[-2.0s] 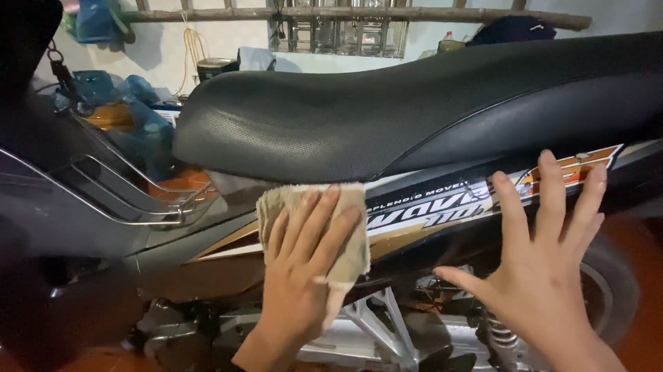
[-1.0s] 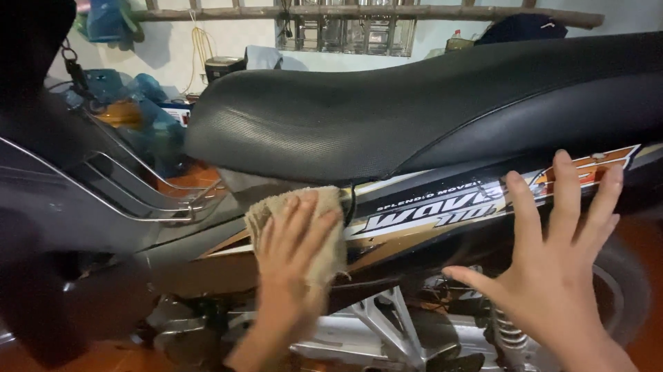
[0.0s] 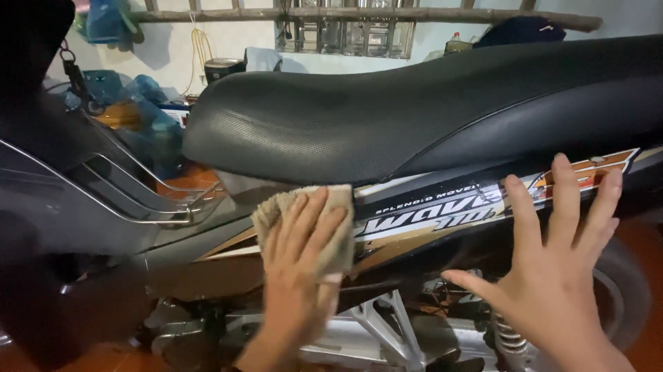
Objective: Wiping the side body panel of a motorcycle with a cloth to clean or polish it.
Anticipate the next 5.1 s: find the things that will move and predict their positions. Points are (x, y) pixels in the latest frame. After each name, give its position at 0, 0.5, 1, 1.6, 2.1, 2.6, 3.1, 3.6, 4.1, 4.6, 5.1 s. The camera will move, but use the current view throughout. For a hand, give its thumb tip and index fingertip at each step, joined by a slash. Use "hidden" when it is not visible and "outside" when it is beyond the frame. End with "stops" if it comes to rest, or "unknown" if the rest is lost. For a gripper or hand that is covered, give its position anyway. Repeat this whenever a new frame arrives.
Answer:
beige cleaning cloth: (305, 236) (315, 239) (302, 234) (228, 239) (230, 238) (214, 245) (218, 243) (274, 235) (319, 237) (307, 261) (292, 280)
left hand: (333, 265)/(332, 219) (334, 265)/(335, 219) (316, 265)/(318, 218) (254, 219)/(251, 216) (257, 250)/(246, 213) (220, 216)/(232, 231) (244, 219)/(239, 216) (292, 233)/(283, 232) (347, 268)/(351, 221) (331, 282)/(342, 251) (322, 301)/(326, 272)

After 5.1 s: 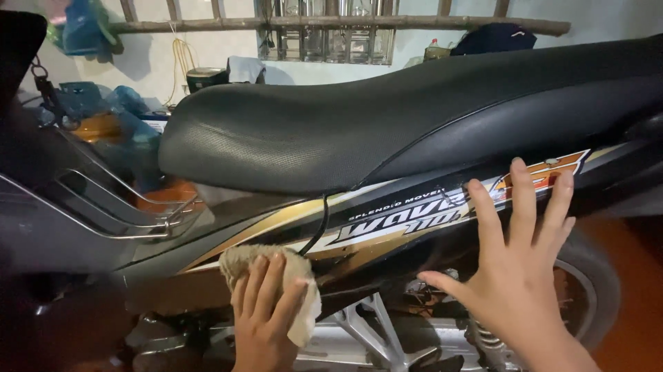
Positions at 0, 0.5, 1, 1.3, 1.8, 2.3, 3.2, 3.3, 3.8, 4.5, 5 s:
beige cleaning cloth: (271, 286) (270, 281) (217, 259) (274, 248) (271, 246) (277, 246) (255, 251) (296, 253) (286, 280) (235, 249) (215, 252)
left hand: (303, 306)/(304, 277) (304, 304)/(299, 264) (240, 267)/(235, 233) (281, 228)/(280, 243) (273, 235)/(280, 240) (288, 230)/(289, 239) (280, 244)/(280, 255) (332, 280)/(326, 234) (319, 289)/(324, 262) (254, 244)/(261, 247) (224, 230)/(222, 220)

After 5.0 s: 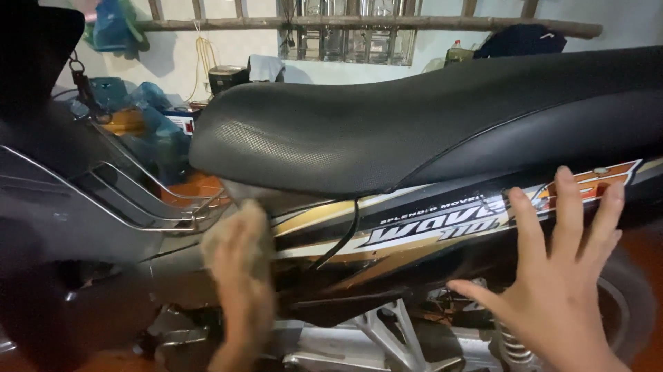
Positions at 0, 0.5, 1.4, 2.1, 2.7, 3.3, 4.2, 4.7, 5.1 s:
beige cleaning cloth: (238, 248) (250, 250) (253, 254) (307, 284) (320, 267) (298, 246) (213, 273) (371, 275) (402, 264)
left hand: (248, 227)/(246, 217) (263, 257)/(254, 223) (264, 225)/(285, 242) (329, 294)/(348, 272) (352, 281)/(354, 249) (301, 231)/(304, 235) (234, 263)/(228, 247) (400, 291)/(417, 258) (434, 282)/(452, 248)
right hand: (458, 292)/(515, 199) (456, 292)/(512, 197) (453, 289)/(511, 196) (453, 289)/(510, 199) (453, 290)/(509, 198) (456, 291)/(513, 199) (454, 291)/(513, 199) (463, 281)/(514, 199) (509, 261)/(521, 222)

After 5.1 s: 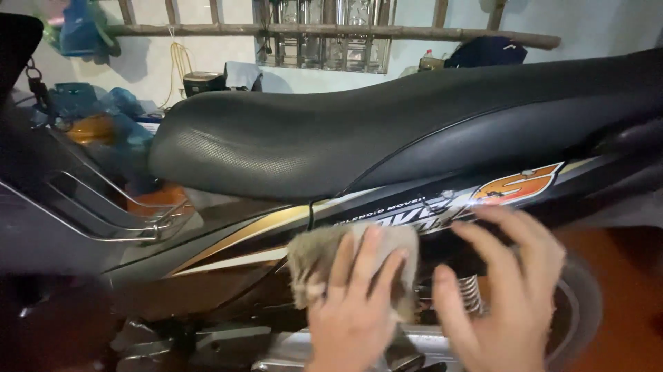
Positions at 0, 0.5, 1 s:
beige cleaning cloth: (354, 269) (399, 245) (451, 249)
left hand: (385, 285)/(401, 251) (313, 263)/(325, 234) (242, 247)/(233, 216)
right hand: (443, 263)/(454, 226) (329, 314)/(355, 234) (402, 253)/(469, 209)

